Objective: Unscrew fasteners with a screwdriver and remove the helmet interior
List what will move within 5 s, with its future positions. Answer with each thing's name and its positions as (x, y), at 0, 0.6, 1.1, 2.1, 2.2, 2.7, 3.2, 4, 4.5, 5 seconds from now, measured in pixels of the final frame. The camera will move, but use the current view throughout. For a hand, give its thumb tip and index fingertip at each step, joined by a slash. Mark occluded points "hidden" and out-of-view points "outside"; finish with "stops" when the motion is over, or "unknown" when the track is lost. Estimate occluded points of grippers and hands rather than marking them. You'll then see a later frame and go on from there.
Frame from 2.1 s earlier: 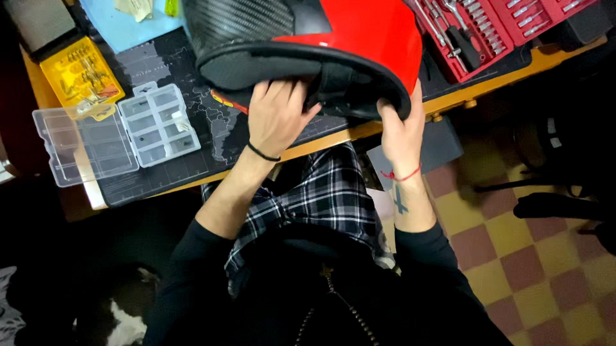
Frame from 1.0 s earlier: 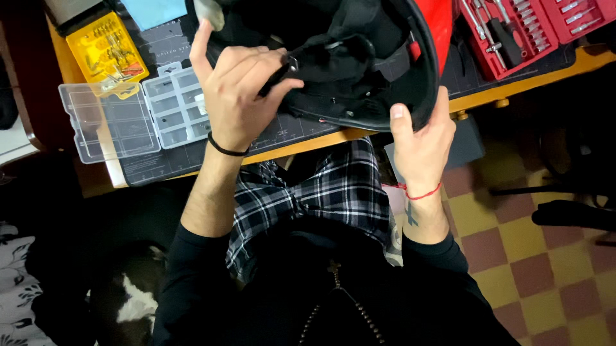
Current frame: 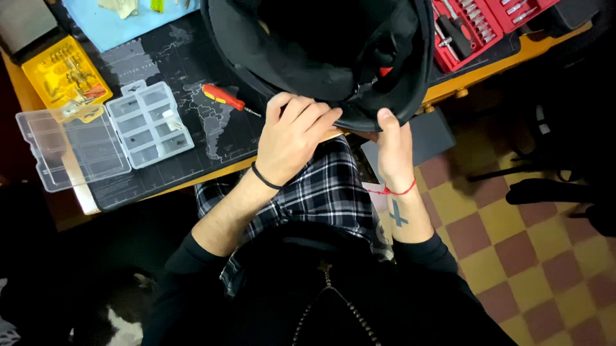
red and black motorcycle helmet: (318, 50) (313, 52) (313, 52) (326, 59) (324, 60) (312, 59) (298, 49) (313, 56) (307, 56) (322, 51)
red-handled screwdriver: hidden hidden (392, 84) (392, 84) (392, 84) (395, 82) (398, 81) (472, 136) (313, 69) (321, 66)
left hand: (333, 113)/(337, 99) (320, 121)/(310, 104) (282, 97)/(247, 82) (253, 83)/(220, 41) (251, 85)/(217, 47) (244, 104)/(200, 65) (243, 109)/(198, 79) (248, 113)/(205, 79) (249, 110)/(206, 82) (269, 112)/(224, 79)
right hand: (380, 104)/(381, 86) (353, 110)/(333, 98) (326, 120)/(298, 112) (338, 118)/(311, 92) (343, 132)/(323, 111) (344, 109)/(374, 107) (419, 65)/(400, 88) (560, 157)/(550, 107) (319, 80)/(336, 46) (330, 71)/(350, 35)

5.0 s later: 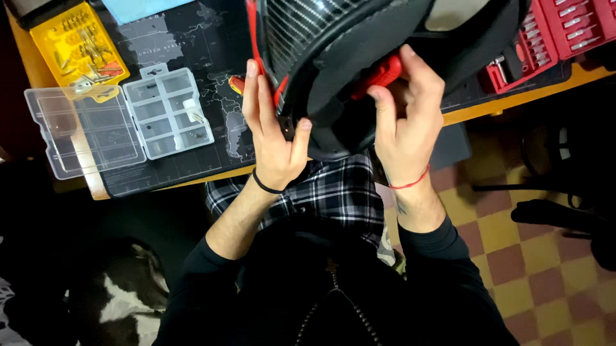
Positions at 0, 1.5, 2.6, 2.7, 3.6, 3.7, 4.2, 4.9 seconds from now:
red and black motorcycle helmet: (375, 62) (366, 68) (371, 69) (371, 69) (368, 71) stops

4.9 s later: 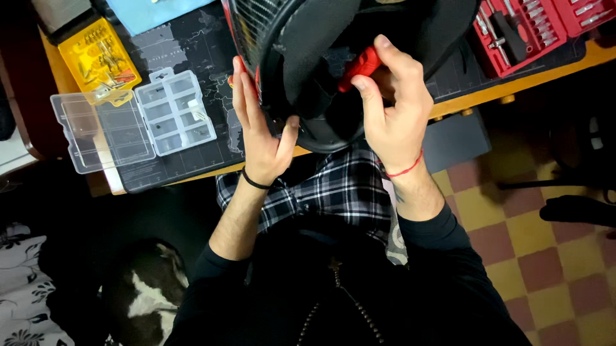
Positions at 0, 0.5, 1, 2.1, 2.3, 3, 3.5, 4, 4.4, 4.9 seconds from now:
red and black motorcycle helmet: (347, 61) (346, 61) (345, 64) (330, 68) (328, 70) (335, 73) (319, 69) (322, 62) (335, 56) (334, 61)
red-handled screwdriver: (356, 71) (355, 71) (338, 51) (321, 95) (342, 106) (327, 105) (327, 106) (306, 83) (306, 88) (310, 88)
right hand: (361, 77)/(383, 46) (358, 76)/(378, 45) (332, 56)/(343, 39) (342, 84)/(314, 70) (340, 98)/(350, 92) (336, 104)/(344, 95) (341, 106)/(348, 98) (313, 74)/(310, 71) (307, 76)/(312, 62) (317, 81)/(312, 68)

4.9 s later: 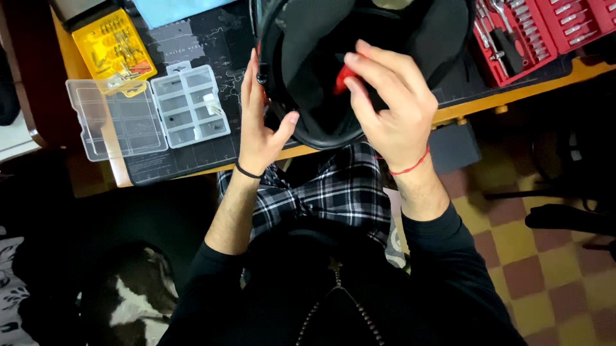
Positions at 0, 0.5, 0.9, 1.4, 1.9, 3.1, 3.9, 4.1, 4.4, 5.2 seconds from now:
red-handled screwdriver: (344, 80) (367, 94) (376, 95) (364, 77) (357, 89) (352, 78) (356, 113) (389, 123) (431, 137) (376, 120)
left hand: (298, 110)/(256, 60) (296, 113)/(256, 68) (303, 113)/(264, 64) (304, 111)/(263, 64) (300, 109)/(262, 64) (303, 91)/(261, 41) (316, 87)/(257, 45) (316, 86)/(254, 41) (320, 101)/(251, 49) (303, 100)/(258, 47)
right hand: (349, 74)/(349, 59) (369, 92)/(379, 78) (392, 89)/(398, 77) (362, 72)/(368, 49) (368, 76)/(356, 65) (318, 89)/(324, 74) (347, 108)/(357, 75) (382, 124)/(399, 102) (432, 144)/(466, 129) (373, 129)/(394, 117)

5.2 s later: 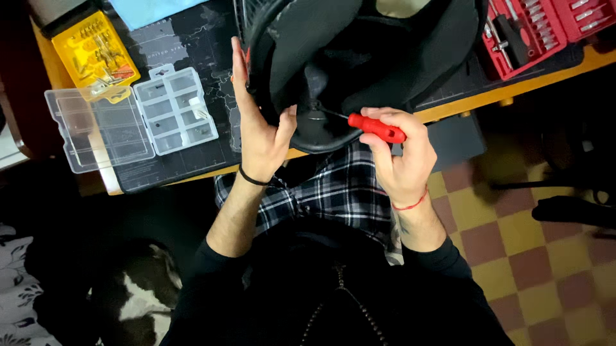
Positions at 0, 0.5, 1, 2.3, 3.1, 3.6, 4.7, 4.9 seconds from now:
red-handled screwdriver: (366, 125) (366, 115) (362, 106) (340, 47) (337, 43) (335, 59) (342, 66) (338, 65)
left hand: (290, 104)/(236, 52) (286, 104)/(236, 52) (287, 101)/(237, 50) (283, 101)/(240, 57) (278, 102)/(236, 55) stops
right hand: (363, 135)/(385, 122) (363, 121)/(386, 103) (357, 108)/(377, 83) (326, 50)/(348, 44) (338, 40)/(341, 35) (317, 54)/(334, 44) (326, 52)/(337, 53) (341, 63)/(340, 46)

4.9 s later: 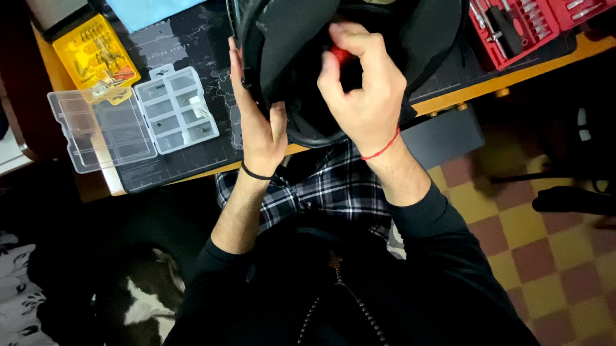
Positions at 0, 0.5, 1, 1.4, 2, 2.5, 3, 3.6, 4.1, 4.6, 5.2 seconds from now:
red and black motorcycle helmet: (345, 58) (344, 57) (347, 54) (338, 55) (340, 54) (335, 49) (340, 48) (335, 48) (338, 48) (329, 53) (324, 57)
red-handled screwdriver: (337, 56) (327, 68) (336, 58) (327, 66) (323, 64) (313, 63) (329, 57) (301, 76) (293, 101) (284, 86) (445, 140)
left hand: (274, 97)/(230, 53) (272, 97)/(228, 55) (274, 97)/(232, 53) (274, 95)/(227, 57) (273, 96)/(227, 55) (272, 97)/(225, 55) (272, 99)/(227, 57) (272, 96)/(227, 54) (271, 94)/(227, 52) (268, 99)/(225, 61) (269, 98)/(223, 65)
right hand: (339, 55)/(339, 36) (337, 67)/(318, 52) (336, 55)/(330, 29) (336, 62)/(321, 32) (296, 60)/(313, 39) (299, 60)/(306, 43) (322, 54)/(316, 36) (334, 79)/(316, 31) (300, 102)/(297, 60) (311, 99)/(291, 70) (407, 139)/(430, 125)

